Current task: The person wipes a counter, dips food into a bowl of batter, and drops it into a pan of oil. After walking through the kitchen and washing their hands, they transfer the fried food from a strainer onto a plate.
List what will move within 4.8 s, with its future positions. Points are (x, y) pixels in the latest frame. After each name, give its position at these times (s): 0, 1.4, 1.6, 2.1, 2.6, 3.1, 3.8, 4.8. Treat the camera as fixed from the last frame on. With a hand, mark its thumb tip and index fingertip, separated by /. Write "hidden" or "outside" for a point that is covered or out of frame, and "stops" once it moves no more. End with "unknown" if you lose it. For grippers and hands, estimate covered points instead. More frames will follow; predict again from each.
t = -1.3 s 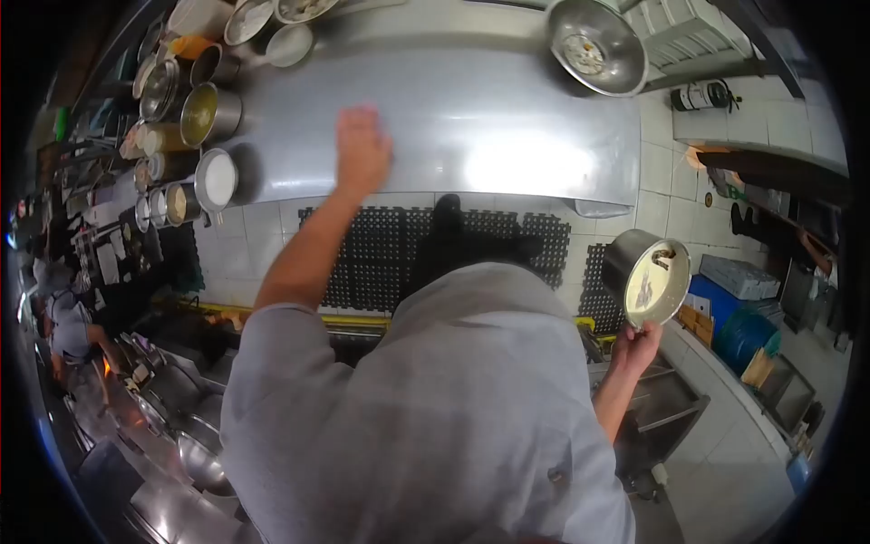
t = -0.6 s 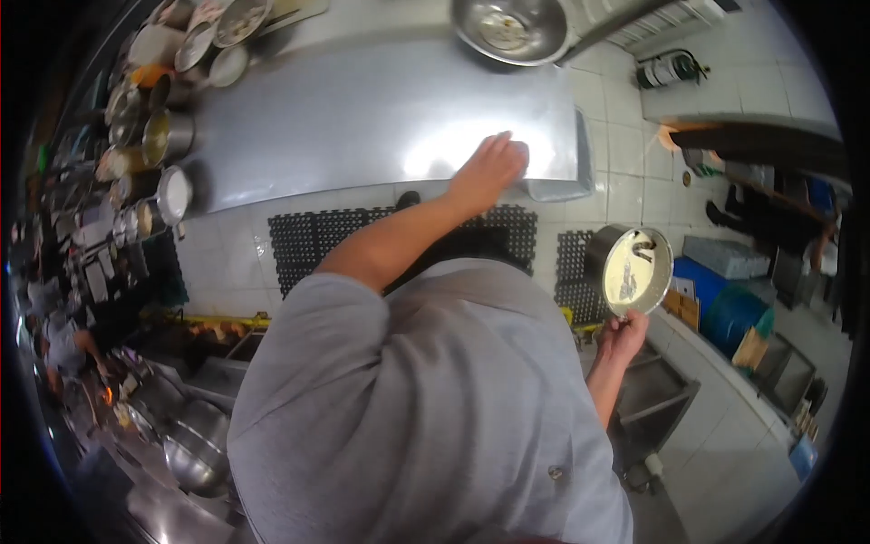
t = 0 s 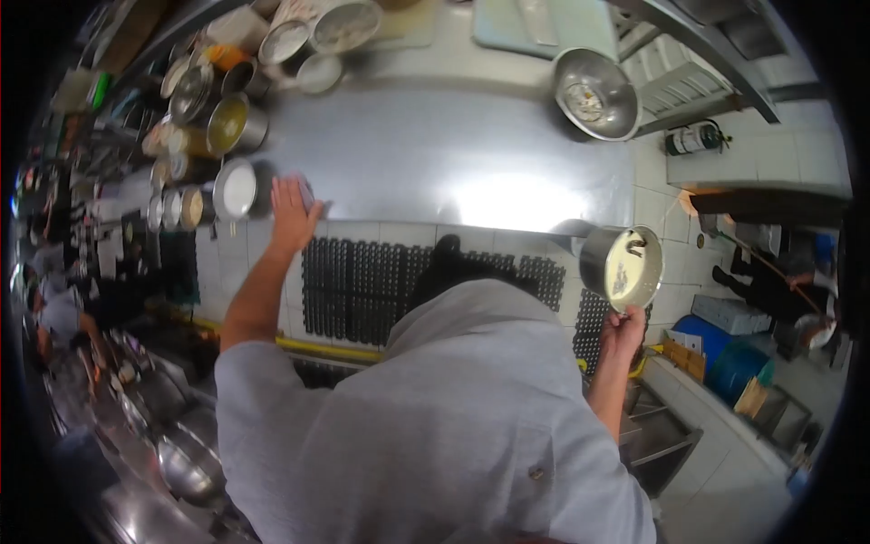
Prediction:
metal bowl of batter: (624, 267) (619, 305) (593, 331) (504, 392) (473, 436) (472, 430) (442, 455) (444, 452)
left hand: (318, 203)/(293, 177) (625, 207)/(629, 208) (623, 255)/(623, 256) (539, 397)/(522, 392) (502, 442)/(491, 438) (500, 435)/(496, 430) (464, 464)/(461, 449) (598, 519)/(602, 517)
right hand: (628, 305)/(632, 301) (598, 313)/(594, 316) (572, 328)/(567, 331) (483, 380)/(478, 379) (465, 460)/(461, 459) (471, 429)/(468, 425) (442, 458)/(447, 461) (446, 452)/(444, 454)

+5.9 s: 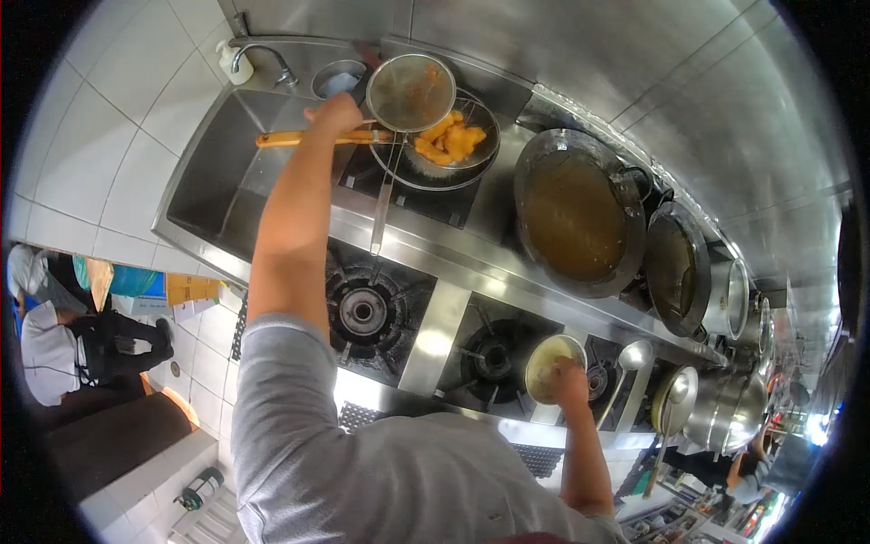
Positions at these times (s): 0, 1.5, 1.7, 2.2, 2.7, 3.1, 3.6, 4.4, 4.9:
metal bowl of batter: (555, 369) (555, 369) (555, 369) (555, 369) (556, 370) (559, 375) (577, 373) (600, 363) (599, 354)
wooden chopsticks: hidden (293, 518) (340, 505) (498, 427) (490, 408) (507, 408) (521, 416) (545, 420) (543, 423)
battered shrimp: hidden (560, 386) (570, 400) (551, 371) (583, 402) (590, 400) (614, 398) (660, 351) (630, 234)
left hand: (353, 120)/(344, 114) (265, 515)/(257, 511) (315, 476)/(313, 477) (522, 386)/(523, 383) (539, 364)/(525, 363) (540, 371)/(536, 370) (555, 375)/(551, 370) (578, 369)/(572, 362) (571, 363)/(565, 363)
right hand: (556, 371)/(558, 360) (576, 386)/(576, 375) (587, 398)/(586, 388) (562, 377)/(557, 369) (601, 406)/(602, 394) (611, 400)/(611, 389) (638, 401)/(638, 388) (699, 354)/(700, 337) (672, 218)/(672, 210)

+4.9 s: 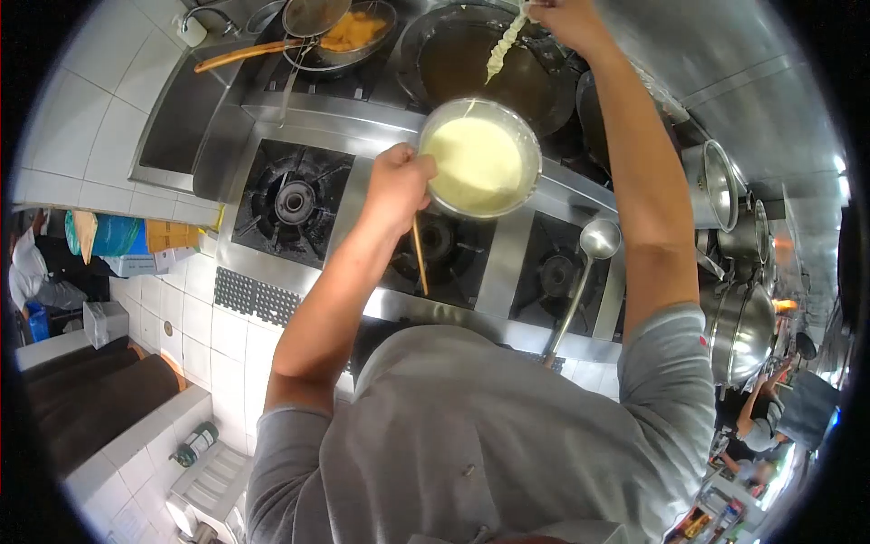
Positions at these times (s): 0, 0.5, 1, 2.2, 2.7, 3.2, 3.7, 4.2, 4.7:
metal bowl of batter: (478, 158) (428, 197) (434, 215) (477, 239) stops
wooden chopsticks: (419, 248) (388, 276) (396, 282) (430, 291) stops
battered shrimp: (504, 45) (483, 77) (464, 105) (475, 113) stops
left hand: (436, 165)/(428, 165) (395, 206)/(387, 207) (403, 222)/(396, 222) (448, 242)/(442, 240) (452, 243)/(447, 241) stops
right hand: (530, 7)/(537, 6) (495, 66)/(497, 58) (477, 116)/(475, 111) (484, 159)/(481, 157) (486, 262)/(487, 254) (495, 245)/(493, 239) (478, 253)/(477, 244) (494, 235)/(491, 229) (499, 241)/(501, 230)

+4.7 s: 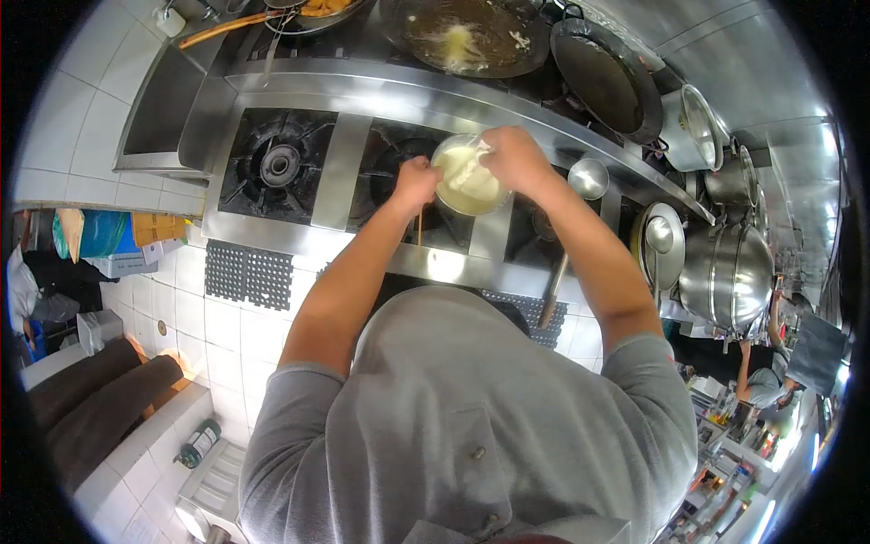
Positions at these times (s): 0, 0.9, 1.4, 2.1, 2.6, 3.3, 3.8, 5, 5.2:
metal bowl of batter: (470, 174) (481, 156) (501, 81) (425, 94) (416, 140) (454, 165) (467, 179) stops
wooden chopsticks: (420, 224) (428, 216) (451, 172) (375, 172) (380, 218) (414, 223) (424, 233) stops
battered shrimp: (466, 165) (507, 125) (536, 24) outside (475, 35) (476, 46) stops
left hand: (442, 171)/(437, 173) (448, 155)/(443, 154) (461, 79)/(453, 78) (379, 103)/(378, 103) (379, 150)/(377, 149) (424, 171)/(422, 170) (438, 183)/(435, 182) stops
right hand: (488, 160)/(488, 151) (533, 116)/(533, 108) outside outside (496, 37)/(486, 27) (502, 67)/(493, 68) (500, 66)/(492, 59) (451, 203)/(445, 204) (458, 204)/(457, 206)

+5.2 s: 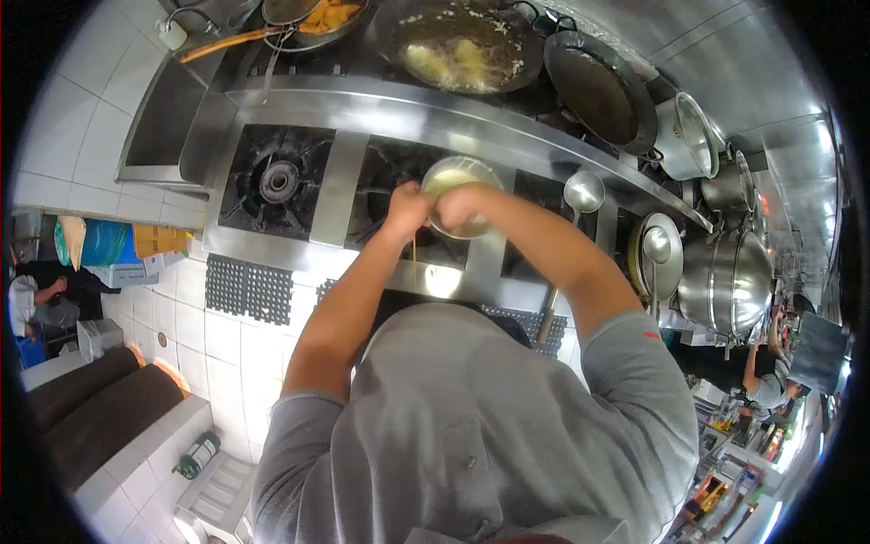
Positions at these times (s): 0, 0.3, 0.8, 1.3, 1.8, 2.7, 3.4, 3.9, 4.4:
metal bowl of batter: (461, 196) (461, 196) (461, 197) (460, 198) (459, 198) (479, 181) (503, 71) (414, 127) (412, 171)
wooden chopsticks: (415, 250) (414, 253) (414, 252) (413, 253) (413, 250) (424, 237) (455, 153) (369, 201) (377, 239)
battered shrimp: hidden hidden (444, 201) (454, 190) (461, 191) (496, 156) outside (473, 13) (479, 43)
left hand: (435, 198)/(430, 197) (434, 195)/(430, 195) (433, 198)/(430, 194) (431, 197)/(429, 194) (430, 196)/(428, 196) (444, 178)/(441, 176) (466, 69)/(459, 66) (372, 134)/(369, 134) (379, 178)/(377, 177)
right hand: (454, 220)/(453, 222) (449, 229)/(454, 221) (463, 202)/(461, 198) (464, 192)/(458, 186) (474, 190)/(470, 181) (511, 145)/(510, 138) outside outside (505, 53)/(498, 49)

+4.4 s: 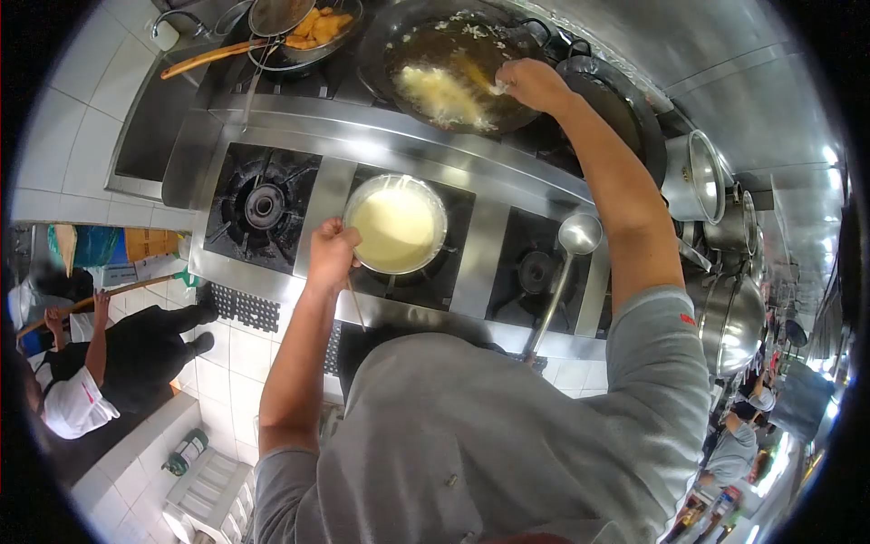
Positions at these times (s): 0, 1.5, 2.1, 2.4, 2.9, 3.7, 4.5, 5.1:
metal bowl of batter: (394, 224) (446, 245) stops
wooden chopsticks: (355, 299) (391, 302) (357, 272) (396, 108) (479, 77) hidden (468, 68) (516, 50)
battered shrimp: (478, 76) (495, 98) (495, 98) (495, 98) hidden hidden hidden hidden
left hand: (358, 232)/(357, 232) (414, 247)/(413, 245) (355, 212)/(366, 209) (389, 42)/(415, 48) (489, 56)/(480, 59) (519, 62)/(512, 62) (480, 38)/(464, 40) (509, 33)/(501, 32)
right hand: (508, 87)/(501, 81) (443, 259)/(436, 252) (435, 262)/(435, 258) (435, 261)/(437, 258) (439, 263)/(439, 262) stops

